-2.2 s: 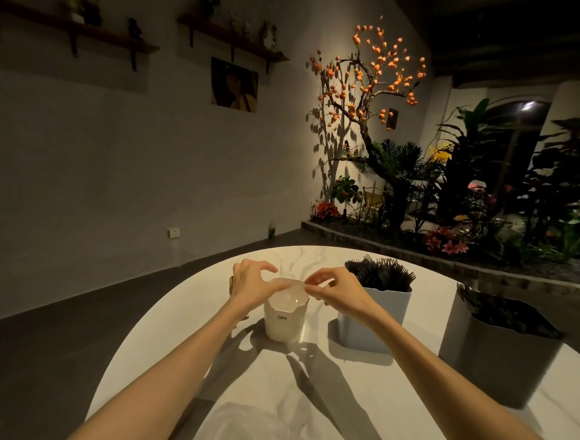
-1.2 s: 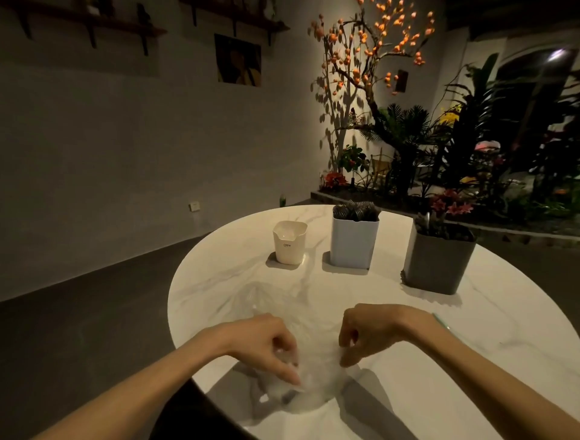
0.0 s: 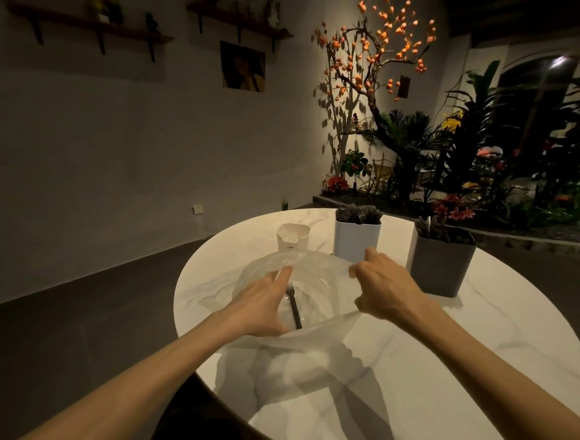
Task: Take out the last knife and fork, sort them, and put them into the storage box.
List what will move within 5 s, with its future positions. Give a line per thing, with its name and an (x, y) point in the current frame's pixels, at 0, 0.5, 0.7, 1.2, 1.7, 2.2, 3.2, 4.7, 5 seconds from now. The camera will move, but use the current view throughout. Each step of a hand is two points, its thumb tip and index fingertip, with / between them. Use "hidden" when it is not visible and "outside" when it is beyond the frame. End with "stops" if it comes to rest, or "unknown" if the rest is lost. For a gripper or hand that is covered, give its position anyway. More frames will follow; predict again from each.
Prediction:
clear plastic bag: (295, 313) (281, 310) (281, 302) (283, 299) (284, 292) (292, 298) (281, 290) (287, 306) (289, 306)
left hand: (288, 325)/(294, 262) (272, 283)/(266, 252) (266, 297)/(258, 242) (254, 276)/(253, 277) (256, 262)/(254, 263) (268, 277)/(267, 275) (244, 279)/(255, 280) (261, 279)/(262, 275) (262, 280)/(262, 276)
right hand: (355, 293)/(352, 275) (285, 294)/(285, 300) (287, 299)/(297, 299) (285, 291)/(296, 295) (293, 289)/(298, 297) (277, 291)/(285, 280) (258, 291)/(277, 278) (275, 285)/(271, 294) (273, 281)/(271, 292)

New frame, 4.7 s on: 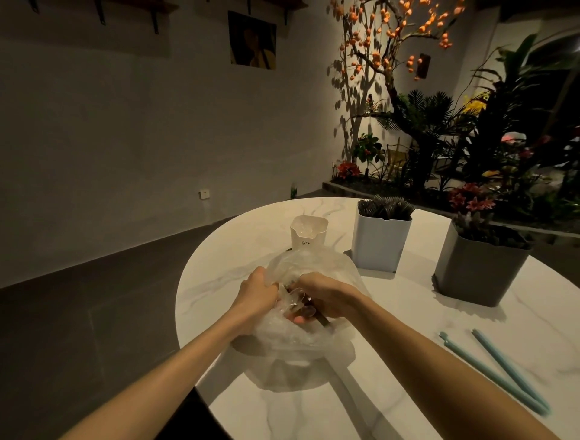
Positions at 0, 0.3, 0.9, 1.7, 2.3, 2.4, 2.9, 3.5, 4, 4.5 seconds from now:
clear plastic bag: (304, 313) (306, 313) (304, 299) (315, 308) (324, 313) (339, 334) (337, 346) (352, 385) (359, 382) (382, 382)
dark plastic fork: (314, 310) (313, 313) (301, 280) (305, 264) (339, 204) (362, 185) (392, 262) (378, 342) (394, 320) (393, 330)
bunch of clear plastic spoons: (300, 305) (300, 305) hidden hidden (321, 192) (345, 171) (379, 220) (361, 314) (378, 295) (365, 328)
left hand: (274, 282)/(275, 277) (275, 283)/(275, 277) (266, 280)/(261, 270) (291, 266)/(287, 250) (303, 264)/(294, 261) (322, 294)/(315, 270) (303, 343)/(297, 293) (331, 362)/(333, 317) (346, 296)/(358, 296) (373, 289)/(387, 297)
right hand: (290, 290)/(285, 300) (288, 285)/(286, 298) (301, 282)/(309, 290) (312, 265)/(306, 269) (341, 207)/(333, 215) (358, 190)/(346, 198) (385, 221)/(369, 232) (366, 304)/(352, 319) (382, 277)/(368, 288) (367, 295)/(361, 300)

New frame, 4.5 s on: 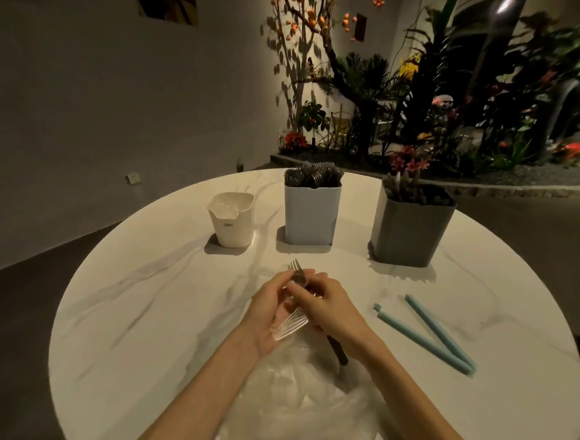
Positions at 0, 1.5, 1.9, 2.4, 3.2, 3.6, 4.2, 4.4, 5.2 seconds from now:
dark plastic fork: (320, 316) (342, 292) (347, 290) (326, 289) (342, 282) (360, 266) (353, 146) (345, 151) (328, 170)
bunch of clear plastic spoons: (292, 318) (313, 322) (302, 306) (307, 284) (311, 289) (304, 285) (290, 259) (290, 255) (287, 260)
left hand: (300, 271)/(317, 277) (334, 313)/(331, 329) (325, 304)/(328, 312) (338, 299)/(331, 304) (337, 290)/(326, 308) (325, 297)/(312, 307) (304, 253)/(295, 272) (306, 253)/(295, 271) (303, 255)/(303, 266)
right hand: (291, 280)/(284, 287) (329, 257)/(320, 258) (346, 258)/(340, 256) (325, 260)/(317, 257) (352, 255)/(343, 249) (380, 240)/(369, 230) (375, 93)/(362, 138) (357, 101)/(343, 141) (328, 170)/(323, 152)

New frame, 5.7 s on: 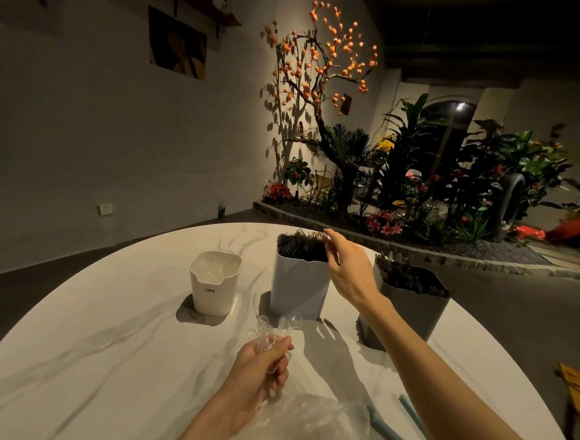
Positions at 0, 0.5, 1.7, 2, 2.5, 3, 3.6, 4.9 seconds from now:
bunch of clear plastic spoons: (274, 340) (274, 337) (271, 344) (272, 350) (280, 358) (285, 361) (301, 352) (315, 346)
left hand: (291, 339)/(290, 351) (293, 339)/(296, 348) (289, 356)/(293, 354) (279, 338)/(299, 330) (293, 346)/(317, 337) (298, 352)/(320, 347) (300, 363)/(317, 355) (296, 354)/(313, 348)
right hand: (328, 245)/(324, 230) (312, 282)/(302, 276) (292, 346)/(293, 364) (314, 322)/(300, 340) (297, 334)/(288, 356) (300, 334)/(290, 344) (343, 320)/(323, 344) (324, 321)/(324, 354)

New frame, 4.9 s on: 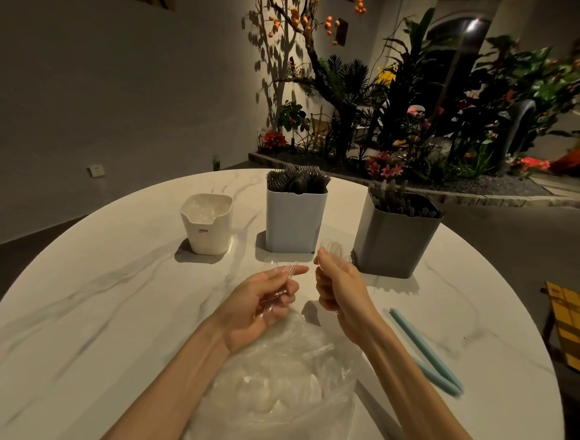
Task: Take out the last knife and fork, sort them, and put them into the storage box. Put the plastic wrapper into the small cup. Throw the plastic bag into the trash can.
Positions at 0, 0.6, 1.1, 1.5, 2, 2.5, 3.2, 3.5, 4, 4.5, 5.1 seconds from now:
bunch of clear plastic spoons: (308, 270) (306, 261) (300, 264) (300, 269) (317, 270) (253, 206) (218, 167) (220, 178) (206, 205) hidden hidden
left hand: (291, 279)/(307, 273) (292, 264)/(295, 259) (275, 258)/(290, 282) (292, 291)/(302, 252) (297, 281)/(306, 266) (217, 241)/(226, 234) (195, 244)/(200, 243) stops
right hand: (315, 247)/(317, 276) (315, 250)/(306, 268) (284, 259)/(287, 260) (274, 275)/(277, 284) (303, 253)/(296, 272) (236, 186)/(225, 203) (200, 157)/(202, 172) (192, 169)/(208, 188) (199, 180)/(210, 169) (194, 189)/(199, 181) (188, 204)/(194, 185)

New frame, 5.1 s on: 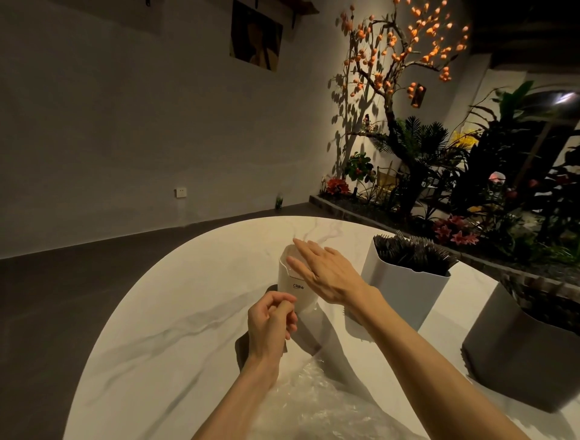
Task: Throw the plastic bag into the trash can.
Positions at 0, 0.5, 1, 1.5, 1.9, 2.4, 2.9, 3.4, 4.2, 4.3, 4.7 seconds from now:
clear plastic bag: (322, 406) (322, 406) outside (353, 420) (410, 419) outside outside outside outside outside outside
left hand: (289, 304)/(296, 304) (292, 299)/(300, 298) outside/(323, 387) (335, 439)/outside outside outside unknown
right hand: (290, 258)/(295, 236) (323, 266)/(313, 265) outside/(359, 419) outside/(543, 424) outside outside unknown

